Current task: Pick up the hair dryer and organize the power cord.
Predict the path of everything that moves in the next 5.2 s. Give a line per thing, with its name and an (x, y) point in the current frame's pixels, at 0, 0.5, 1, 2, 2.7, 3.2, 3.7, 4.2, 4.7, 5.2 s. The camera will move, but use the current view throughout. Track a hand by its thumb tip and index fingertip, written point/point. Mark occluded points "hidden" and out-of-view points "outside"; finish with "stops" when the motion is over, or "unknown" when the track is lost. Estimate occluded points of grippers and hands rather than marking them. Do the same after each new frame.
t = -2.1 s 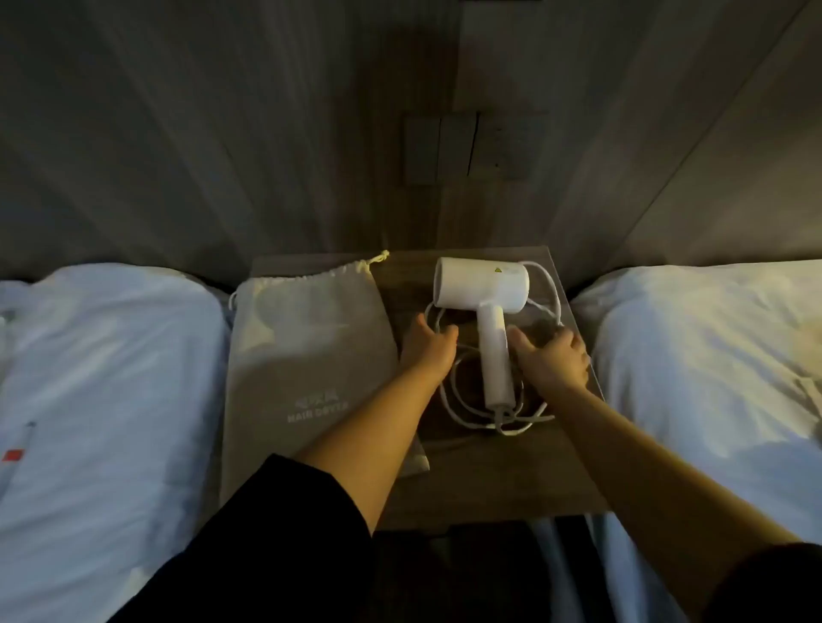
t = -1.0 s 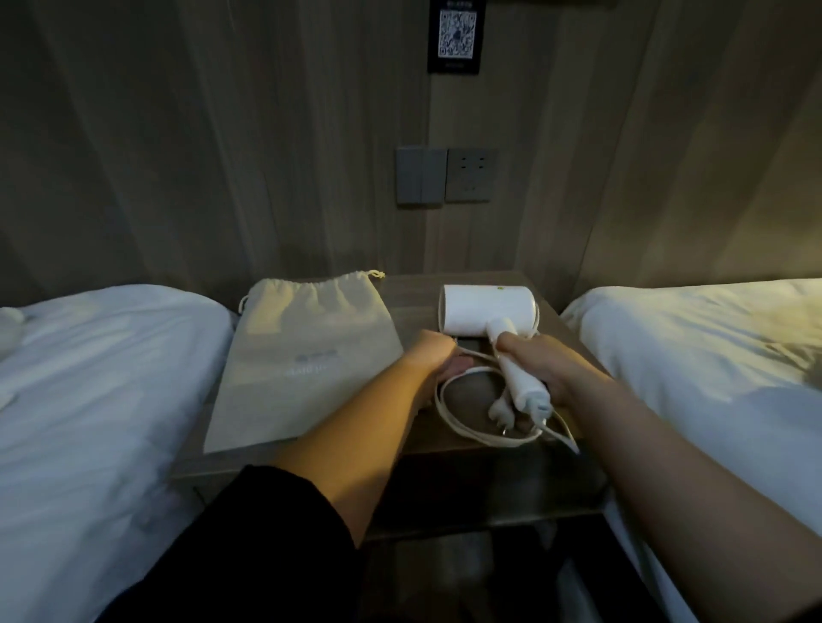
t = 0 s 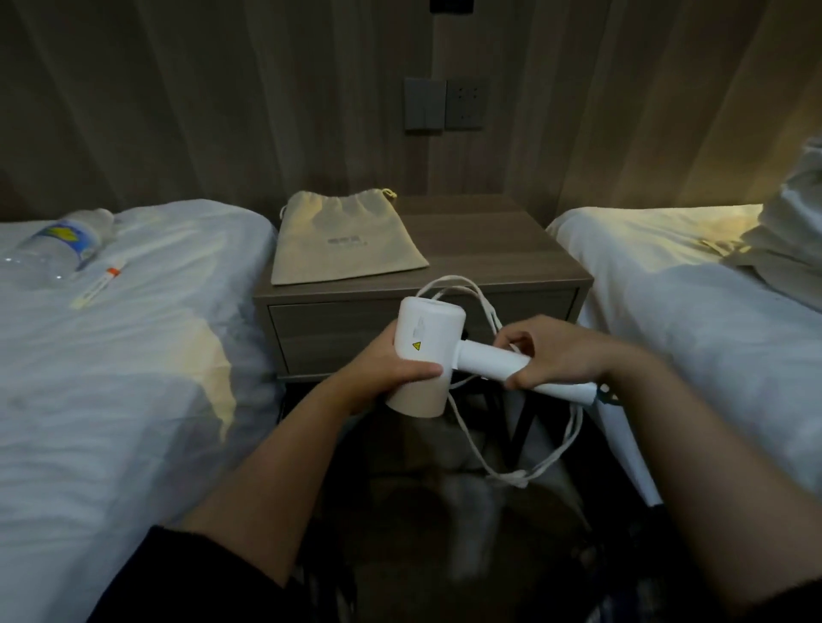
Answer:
white hair dryer with power cord: (447, 355) (400, 330) (373, 296) (365, 300) (404, 314) (423, 331) (427, 343) (409, 333) (397, 356) (410, 357)
left hand: (443, 371)/(431, 322) (387, 340)/(387, 307) (362, 299)/(369, 306) (359, 303)/(346, 302) (420, 336)/(367, 291) (429, 363)/(394, 297) (420, 368)/(403, 306) (412, 356)/(384, 300) (389, 376)/(398, 322) (407, 384)/(407, 313)
right hand: (503, 386)/(492, 367) (522, 309)/(511, 309) (513, 325)/(479, 355) (521, 352)/(510, 350) (520, 339)/(532, 353) (537, 320)/(553, 331) (539, 324)/(532, 313) (544, 373)/(531, 380) (560, 361)/(548, 354) (496, 374)/(510, 359)

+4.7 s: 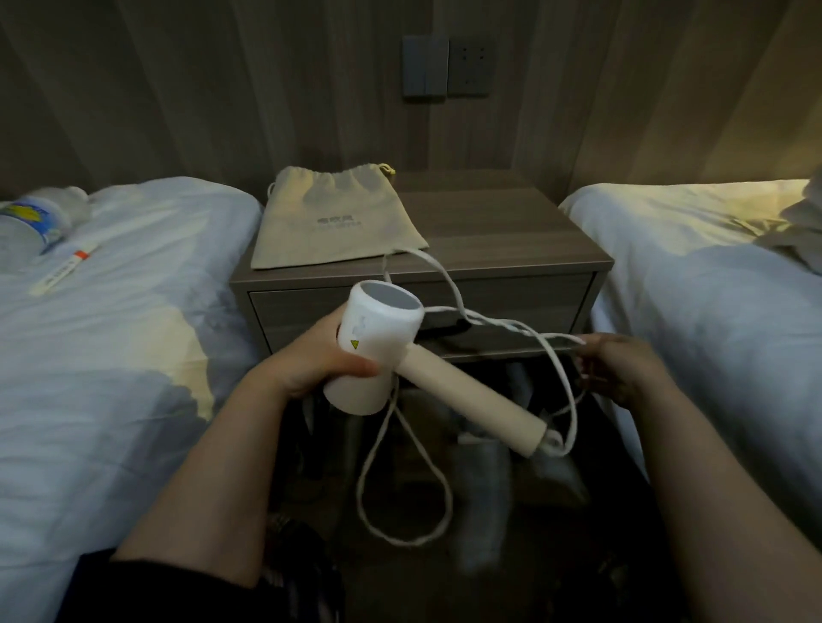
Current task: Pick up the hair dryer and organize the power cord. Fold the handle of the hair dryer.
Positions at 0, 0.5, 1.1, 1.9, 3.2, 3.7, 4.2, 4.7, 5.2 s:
white hair dryer with power cord: (389, 349) (405, 349) (417, 396) (403, 398) (445, 401) (394, 333) (405, 331) (407, 334) (407, 345)
left hand: (379, 373)/(391, 310) (401, 381)/(401, 300) (411, 423)/(429, 352) (399, 429)/(393, 367) (435, 439)/(457, 353) (392, 349)/(384, 296) (406, 337)/(384, 297) (400, 308)/(371, 307) (383, 301)/(362, 301)
right hand: (574, 354)/(560, 346) (502, 368)/(518, 352) (535, 313)/(526, 320) (596, 293)/(601, 262) (506, 337)/(505, 355) (523, 375)/(533, 396) (467, 357)/(488, 385) (469, 335)/(474, 368) (473, 332)/(481, 366)

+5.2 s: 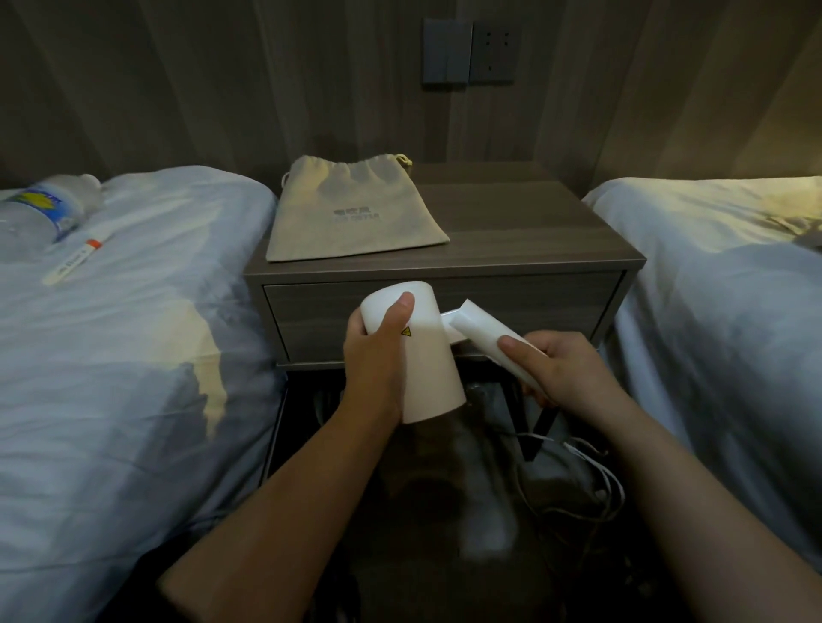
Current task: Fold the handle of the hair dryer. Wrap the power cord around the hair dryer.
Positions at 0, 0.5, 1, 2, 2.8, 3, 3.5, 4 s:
white hair dryer with power cord: (429, 344) (482, 357) (491, 377) (425, 251) (478, 376) (483, 407) (489, 433) (486, 315)
left hand: (404, 298)/(382, 297) (460, 367)/(445, 292) (462, 418)/(471, 344) (424, 296)/(419, 275) (459, 414)/(462, 343) (450, 441)/(470, 375) (431, 461)/(470, 405) (453, 376)/(461, 324)
right hand: (500, 332)/(507, 369) (514, 332)/(522, 344) (540, 292)/(534, 317) (524, 325)/(512, 351) (507, 363)/(523, 369) (503, 390)/(537, 388) (522, 368)/(529, 370) (517, 347)/(500, 329)

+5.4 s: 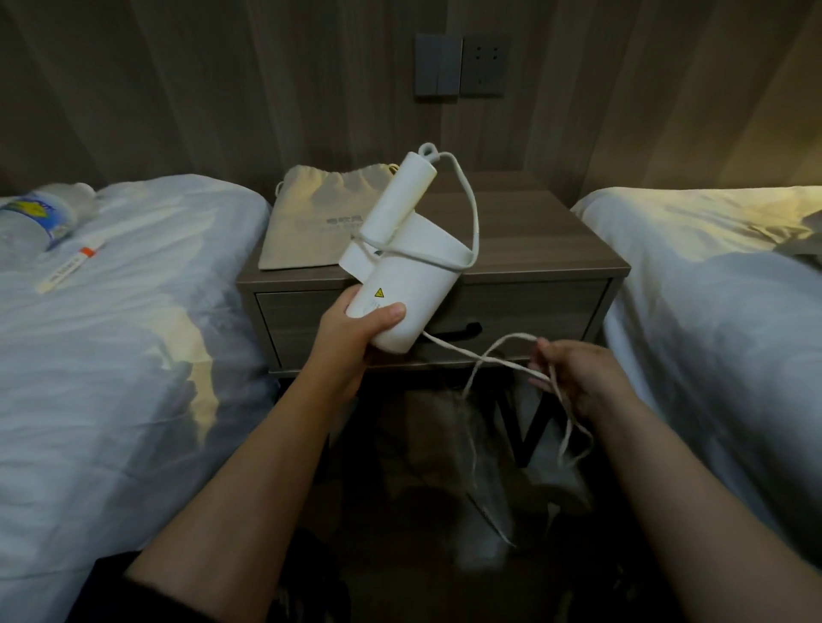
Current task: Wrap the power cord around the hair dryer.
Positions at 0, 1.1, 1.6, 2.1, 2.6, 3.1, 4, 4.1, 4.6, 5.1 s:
white hair dryer with power cord: (405, 266) (443, 271) (377, 262) (401, 268) (419, 267) (398, 261) (462, 396) (464, 405) (487, 435) (486, 345)
left hand: (409, 314)/(394, 286) (436, 334)/(424, 286) (392, 298)/(358, 284) (412, 318)/(362, 280) (423, 322)/(389, 283) (408, 305)/(373, 285) (438, 435)/(448, 368) (436, 444)/(450, 378) (440, 465)/(471, 401) (450, 401)/(467, 346)
right hand: (535, 343)/(533, 350) (448, 424)/(428, 388) (466, 379)/(489, 411) (535, 378)/(546, 380) (484, 378)/(478, 366) (462, 391)/(474, 412) (503, 374)/(534, 374) (515, 370)/(519, 375) (522, 353)/(528, 360) (535, 349)/(502, 331)

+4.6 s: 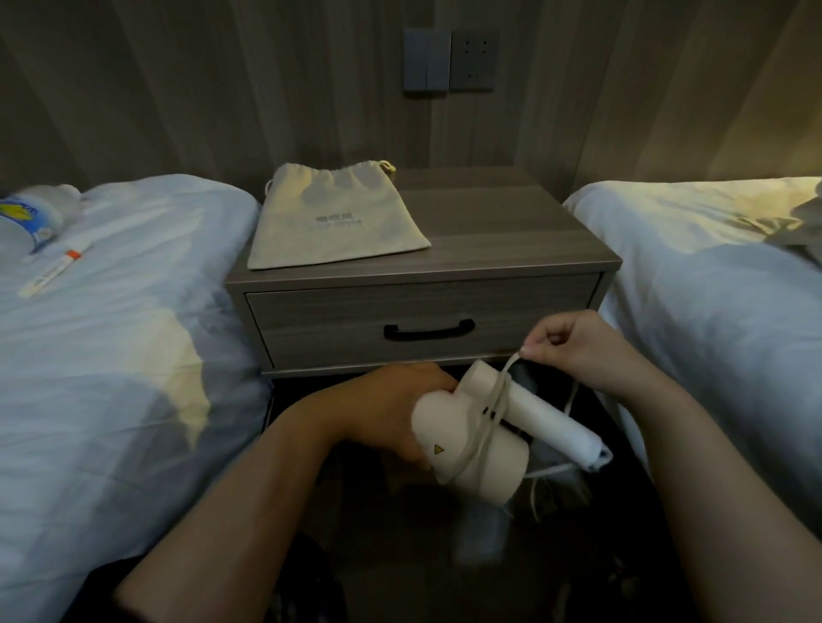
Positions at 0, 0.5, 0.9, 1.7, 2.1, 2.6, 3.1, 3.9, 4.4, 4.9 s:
white hair dryer with power cord: (480, 432) (478, 341) (432, 294) (441, 309) (456, 348) (461, 403) (475, 426) (455, 304) (459, 317) (448, 330)
left hand: (434, 462)/(464, 397) (442, 398)/(459, 342) (427, 334)/(415, 307) (442, 359)/(407, 299) (436, 395)/(431, 326) (426, 440)/(447, 373) (425, 458)/(456, 391) (446, 351)/(434, 316) (465, 359)/(434, 323) (446, 333)/(439, 332)
right hand: (515, 349)/(521, 356) (527, 345)/(495, 327) (502, 348)/(480, 347) (505, 395)/(496, 401) (503, 368)/(533, 368) (500, 374)/(513, 365) (510, 365)/(507, 365) (505, 343)/(487, 327) (482, 325)/(463, 324) (466, 339)/(467, 337)

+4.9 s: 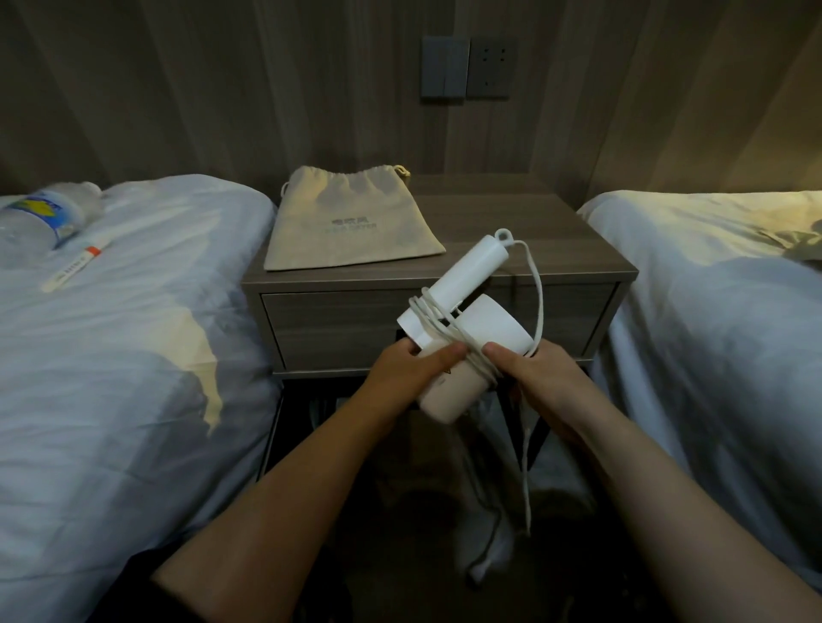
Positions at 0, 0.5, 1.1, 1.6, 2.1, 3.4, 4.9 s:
white hair dryer with power cord: (462, 337) (445, 309) (450, 307) (450, 336) (475, 406) (496, 382) (410, 295)
left hand: (461, 340)/(453, 338) (434, 316)/(433, 313) (465, 336)/(416, 293) (460, 371)/(422, 310) (469, 435)/(466, 363) (477, 409)/(483, 365) (404, 299)/(394, 299)
right hand: (481, 346)/(480, 344) (532, 303)/(490, 344) (500, 360)/(485, 375) (518, 373)/(507, 384) (506, 385)/(521, 375) (515, 365)/(504, 330) (512, 368)/(504, 383)

